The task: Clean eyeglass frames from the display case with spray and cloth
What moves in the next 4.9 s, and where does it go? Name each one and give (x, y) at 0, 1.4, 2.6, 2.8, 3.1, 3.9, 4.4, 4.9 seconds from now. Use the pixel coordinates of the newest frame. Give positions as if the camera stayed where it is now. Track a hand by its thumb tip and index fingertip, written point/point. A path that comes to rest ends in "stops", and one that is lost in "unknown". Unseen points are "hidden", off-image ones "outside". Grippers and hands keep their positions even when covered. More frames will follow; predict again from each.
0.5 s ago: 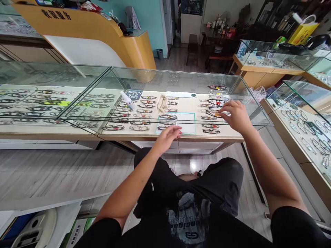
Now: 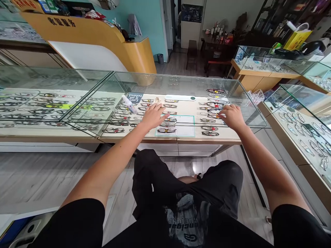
white drawer with green and white papers: (209, 141) (211, 141) (209, 150) (209, 153) (209, 156) stops
dark glasses with red and yellow tag: (216, 92) (216, 92) (216, 92) (216, 92) (216, 92) (213, 90) (211, 82) (191, 140)
left hand: (168, 114)/(165, 108) (179, 141)/(180, 143) (183, 144)/(176, 124) (183, 141)/(176, 122) (186, 143)/(180, 125) (173, 126)/(171, 116) (175, 126)/(172, 116) (177, 125)/(173, 114)
right hand: (220, 114)/(219, 115) (232, 149)/(231, 145) (246, 162)/(243, 157) (245, 161)/(244, 163) (259, 126)/(258, 126) (217, 91)/(216, 90) (216, 84)/(215, 84) (200, 140)/(198, 142)

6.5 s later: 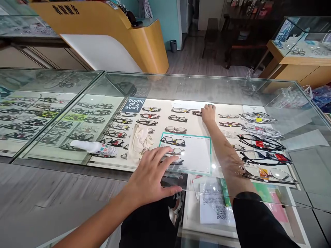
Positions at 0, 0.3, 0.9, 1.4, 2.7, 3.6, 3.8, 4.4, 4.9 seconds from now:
thin-rimmed glasses with yellow tag: (258, 119) (258, 119) (258, 119) (258, 119) (259, 105) (203, 162) (203, 138) (201, 118) (201, 117)
left hand: (181, 190)/(178, 159) (181, 189)/(177, 159) (182, 188)/(177, 157) (184, 180)/(180, 152) (186, 177)/(181, 141) (185, 177)/(181, 142) (184, 179)/(181, 144) (183, 183)/(179, 146) (183, 185)/(179, 147)
right hand: (204, 112)/(202, 112) (203, 111)/(202, 112) (195, 121)/(194, 118) unknown

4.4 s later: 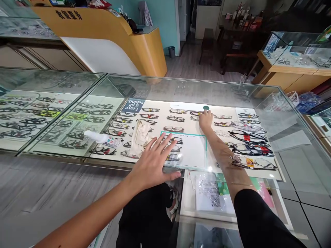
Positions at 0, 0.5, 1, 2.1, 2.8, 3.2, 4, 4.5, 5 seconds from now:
light thin metal glasses: (251, 127) (251, 127) (251, 127) (251, 127) (251, 127) (249, 123) (231, 161) (202, 172) (198, 132)
left hand: (180, 174)/(177, 141) (180, 175)/(177, 141) (181, 175)/(177, 141) (181, 168)/(178, 139) (184, 167)/(179, 137) (182, 160)/(179, 137) (179, 155)/(179, 137) (179, 156)/(180, 138) (178, 158)/(179, 138)
right hand: (202, 117)/(200, 118) (202, 115)/(200, 117) (201, 117)/(199, 119) (182, 156)/(181, 153) (245, 133)/(241, 132) (253, 124)/(252, 121) (245, 165)/(240, 156) (212, 172)/(211, 170) (206, 134)/(203, 133)

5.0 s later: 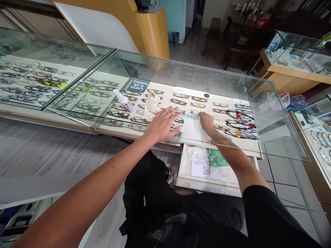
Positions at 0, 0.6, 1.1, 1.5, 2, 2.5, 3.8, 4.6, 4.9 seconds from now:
black glasses with red tag: (238, 116) (238, 116) (238, 116) (238, 116) (239, 114) (239, 110) (193, 122) stops
right hand: (203, 117)/(201, 116) (195, 118)/(197, 115) (196, 127)/(192, 125) (196, 163)/(196, 159) (244, 112)/(244, 110) (245, 107)/(244, 106) (200, 125)/(197, 123) (196, 129)/(195, 125) (193, 160)/(192, 161)

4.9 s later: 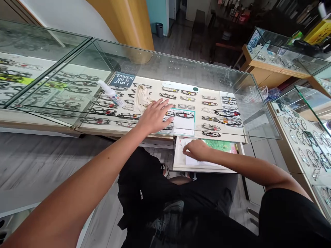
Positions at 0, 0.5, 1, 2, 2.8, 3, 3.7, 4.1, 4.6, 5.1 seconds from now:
black glasses with red tag: (227, 113) (224, 113) (219, 111) (183, 122) stops
thin glasses with orange tag: (228, 121) (228, 121) (228, 121) (228, 121) (228, 121) (223, 126) (198, 153) (187, 137) (183, 129) (185, 131)
right hand: (186, 150)/(185, 151) (231, 111)/(229, 110) (228, 113)/(226, 111) (188, 122)/(188, 121) (192, 149)/(192, 148) (215, 127)/(214, 127) (205, 149)/(206, 148) (191, 137)/(193, 137) (185, 128)/(186, 128) (184, 145)/(185, 141)

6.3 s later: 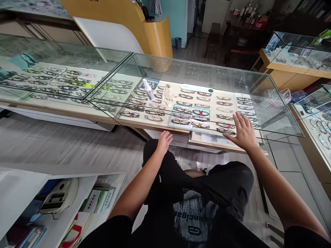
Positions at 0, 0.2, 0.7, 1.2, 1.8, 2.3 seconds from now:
left hand: (167, 131)/(166, 130) (168, 129)/(166, 131) (167, 128)/(167, 129) (167, 128)/(169, 129) (167, 136)/(167, 139) (158, 151)/(152, 156)
right hand: (223, 133)/(233, 114) (224, 128)/(232, 109) (224, 123)/(228, 108) stops

